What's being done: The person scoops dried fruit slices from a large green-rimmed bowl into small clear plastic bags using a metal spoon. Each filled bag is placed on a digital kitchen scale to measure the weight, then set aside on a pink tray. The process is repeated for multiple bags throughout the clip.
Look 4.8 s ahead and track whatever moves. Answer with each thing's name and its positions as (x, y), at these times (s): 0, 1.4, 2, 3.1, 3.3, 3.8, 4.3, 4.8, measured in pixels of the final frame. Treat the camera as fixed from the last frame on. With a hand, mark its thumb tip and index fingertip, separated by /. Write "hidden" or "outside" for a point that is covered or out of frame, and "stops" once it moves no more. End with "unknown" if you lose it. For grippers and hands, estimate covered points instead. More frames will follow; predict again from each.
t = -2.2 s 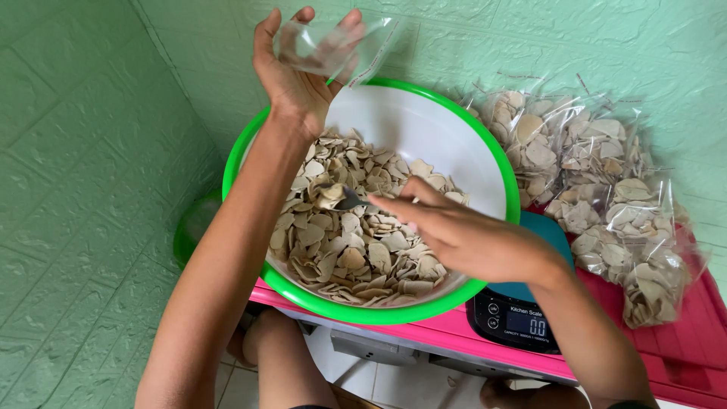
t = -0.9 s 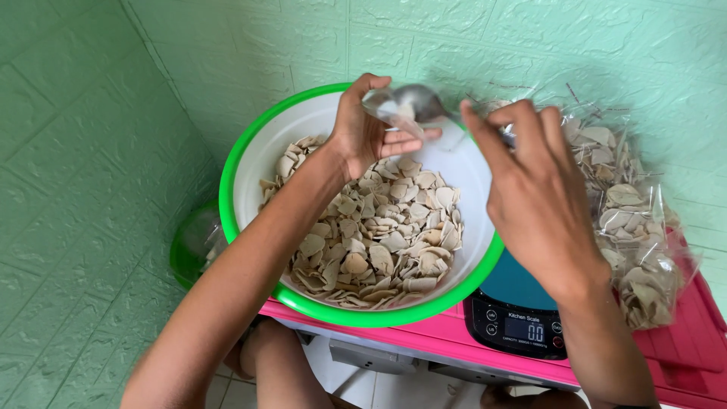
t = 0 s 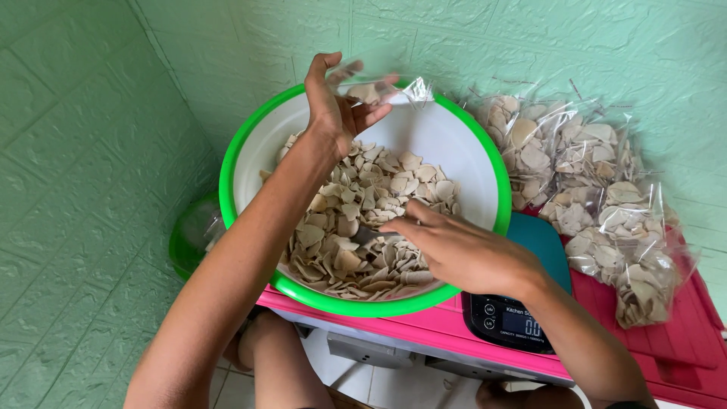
metal spoon: (375, 233) (389, 219) (473, 151) (372, 239) (384, 258) (382, 251) (492, 177) (443, 129)
small clear plastic bag: (381, 89) (373, 82) (409, 122) (384, 85) (383, 86) (374, 84) (391, 115) (415, 140)
left hand: (343, 58)/(363, 64) (330, 53)/(351, 58) (394, 82)/(420, 100) (344, 66)/(369, 71) (344, 66)/(365, 72) (337, 63)/(359, 69) (365, 81)/(384, 95) (393, 100)/(414, 123)
right hand: (438, 256)/(383, 233) (440, 231)/(392, 212) (533, 181)/(482, 148) (418, 249)/(376, 236) (413, 258)/(374, 261) (424, 249)/(387, 248) (551, 187)/(507, 174) (502, 176)/(462, 127)

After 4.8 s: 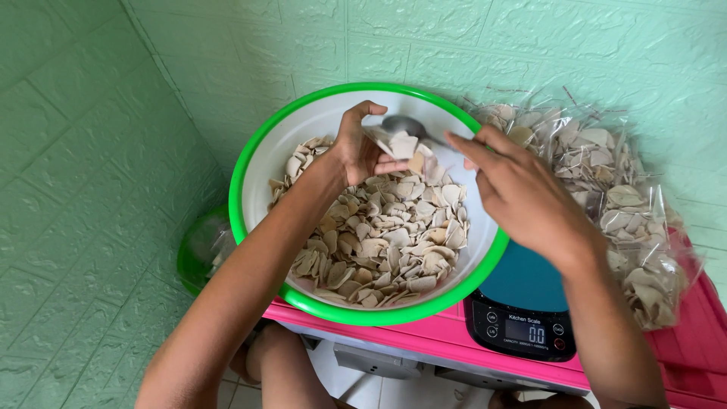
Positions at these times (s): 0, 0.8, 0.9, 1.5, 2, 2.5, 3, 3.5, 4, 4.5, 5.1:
metal spoon: (429, 136) (391, 220) (393, 225) (384, 272) (368, 264) (430, 194) (451, 160) (495, 93) (421, 214) (403, 209) (393, 254)
small clear plastic bag: (407, 148) (338, 85) (341, 87) (342, 88) (342, 89) (353, 107) (405, 153) (380, 103) (353, 88) (357, 97) (372, 107)
left hand: (383, 110)/(406, 131) (292, 76)/(321, 66) (296, 76)/(324, 69) (298, 74)/(326, 71) (298, 74)/(326, 69) (325, 78)/(355, 85) (383, 107)/(409, 138) (327, 81)/(375, 90) (301, 83)/(339, 71) (308, 79)/(340, 81) (325, 85)/(364, 85)
right hand: (489, 180)/(448, 134) (430, 219)/(400, 220) (435, 226)/(401, 227) (397, 260)/(381, 274) (392, 255)/(360, 263) (468, 183)/(429, 188) (489, 169)/(451, 152) (539, 119)/(515, 96) (446, 203)/(421, 219) (446, 193)/(409, 197) (422, 233)/(401, 251)

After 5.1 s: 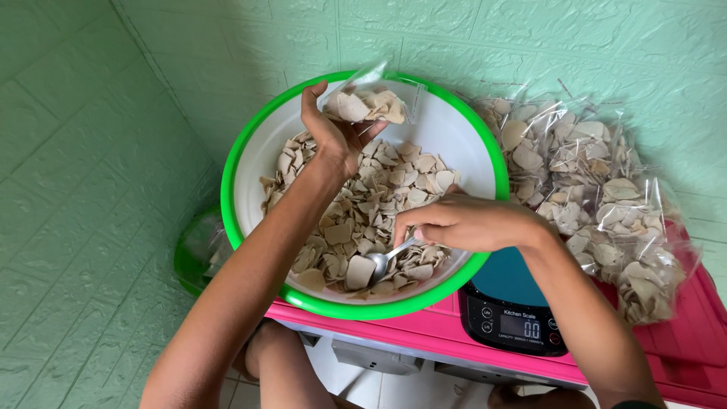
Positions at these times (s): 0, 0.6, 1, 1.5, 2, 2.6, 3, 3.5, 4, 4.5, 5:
metal spoon: (393, 253) (457, 170) (445, 119) (423, 117) (507, 59) (550, 30) (528, 50) (437, 182) (407, 218) (400, 254) (413, 229)
small clear plastic bag: (370, 105) (388, 125) (400, 137) (404, 128) (445, 120) (435, 104) (423, 94) (405, 78) (405, 90) (410, 95) (398, 101)
left hand: (322, 83)/(362, 83) (349, 93)/(387, 100) (368, 100)/(407, 119) (377, 99)/(404, 113) (441, 144)/(436, 105) (426, 116)/(431, 108) (417, 102)/(414, 83) (403, 78)/(402, 57) (409, 82)/(408, 77) (426, 103)/(412, 82) (417, 116)/(402, 88)
right hand: (422, 232)/(401, 250) (514, 173)/(480, 166) (495, 137)/(464, 119) (429, 148)/(428, 118) (491, 84)/(476, 73) (566, 80)/(540, 52) (565, 88)/(535, 66) (473, 172)/(448, 172) (439, 208)/(411, 201) (431, 229)/(395, 229) (456, 213)/(422, 221)

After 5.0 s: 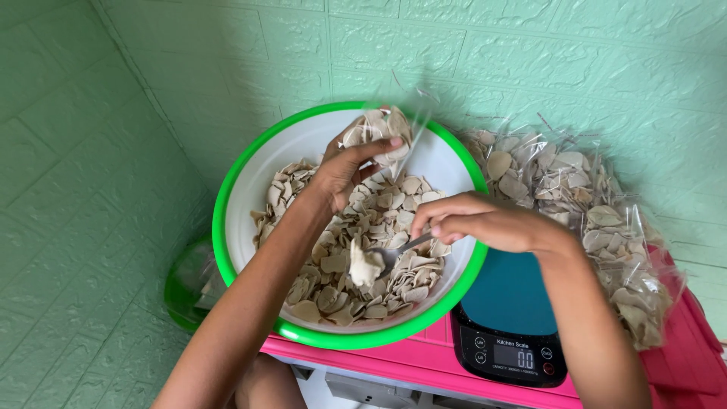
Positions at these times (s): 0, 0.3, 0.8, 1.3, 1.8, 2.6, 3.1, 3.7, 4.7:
metal spoon: (402, 249) (464, 183) (477, 117) (454, 123) (541, 219) (595, 303) (538, 271) (515, 266) (456, 146)
small clear plastic bag: (386, 131) (400, 148) (407, 156) (422, 159) (529, 256) (501, 256) (501, 256) (507, 247) (393, 184)
left hand: (403, 144)/(389, 119) (403, 166)/(401, 156) (415, 175)/(409, 149) (425, 184)/(423, 147) (410, 187)/(423, 173) (419, 184)/(426, 146) (449, 232)/(449, 176) (461, 261)/(455, 192) (397, 223)/(404, 178)
right hand: (441, 233)/(411, 241) (518, 184)/(486, 180) (515, 147)/(493, 128) (460, 144)/(462, 139) (556, 240)/(556, 239) (579, 278)/(557, 276) (540, 258)/(529, 256) (514, 233)/(508, 233) (504, 142)/(473, 137)

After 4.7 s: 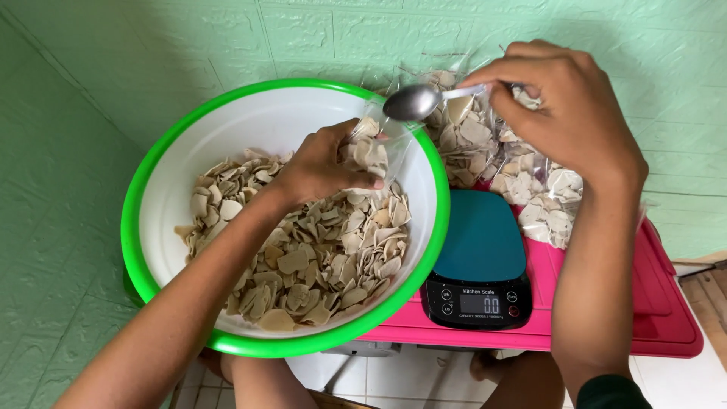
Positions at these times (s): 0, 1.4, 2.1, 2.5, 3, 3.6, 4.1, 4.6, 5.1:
metal spoon: (441, 97) (423, 125) (433, 127) (433, 85) (414, 112) (417, 108) (410, 147) (435, 168) (515, 163)
small clear plastic bag: (373, 148) (380, 151) (373, 140) (366, 133) (367, 141) (366, 137) (388, 121) (413, 131) (465, 172)
left hand: (381, 190)/(384, 139) (389, 183)/(383, 141) (383, 175)/(375, 139) (380, 171)/(370, 128) (377, 174)/(361, 143) (375, 167)/(363, 131) (406, 164)/(401, 91) (420, 168)/(432, 123) (422, 190)/(431, 104)
right hand: (496, 87)/(460, 85) (466, 109)/(435, 113) (485, 97)/(454, 111) (481, 71)/(454, 74) (456, 89)/(432, 100) (468, 83)/(442, 91) (411, 140)/(415, 137) (442, 151)/(437, 151) (518, 145)/(511, 137)

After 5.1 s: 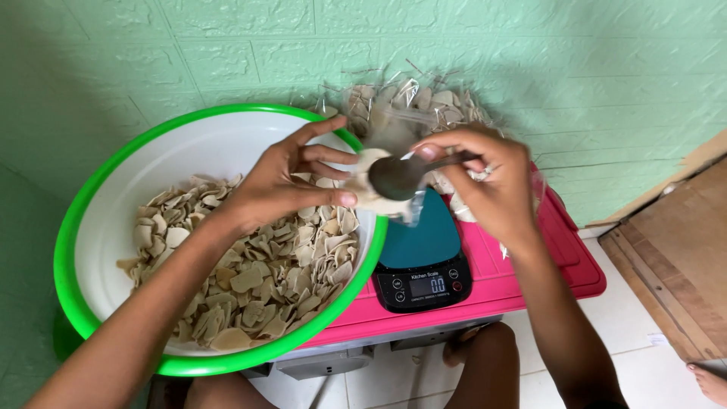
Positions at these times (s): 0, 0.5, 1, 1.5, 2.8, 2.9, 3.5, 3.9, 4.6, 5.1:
metal spoon: (423, 168) (451, 203) (523, 275) (494, 262) (318, 146) (289, 195) (258, 264) (253, 268) (245, 269) (256, 265)
small clear plastic bag: (384, 182) (424, 227) (424, 231) (424, 231) (276, 111) (257, 109) (254, 103) (261, 105) (268, 111) (276, 115)
left hand: (349, 204)/(346, 124) (328, 178)/(342, 150) (321, 176)/(338, 162) (308, 181)/(339, 170) (276, 132)/(260, 101) (261, 125)/(248, 105) (261, 127)/(233, 105) (263, 133)/(238, 107) (270, 137)/(242, 109) (280, 145)/(254, 114)
right hand: (422, 152)/(415, 147) (458, 209)/(449, 197) (500, 221)/(484, 226) (481, 224)/(470, 224) (320, 149)/(298, 88) (313, 189)/(279, 146) (284, 238)/(276, 252) (292, 243)/(267, 259) (277, 240)/(253, 259) (292, 232)/(266, 256)

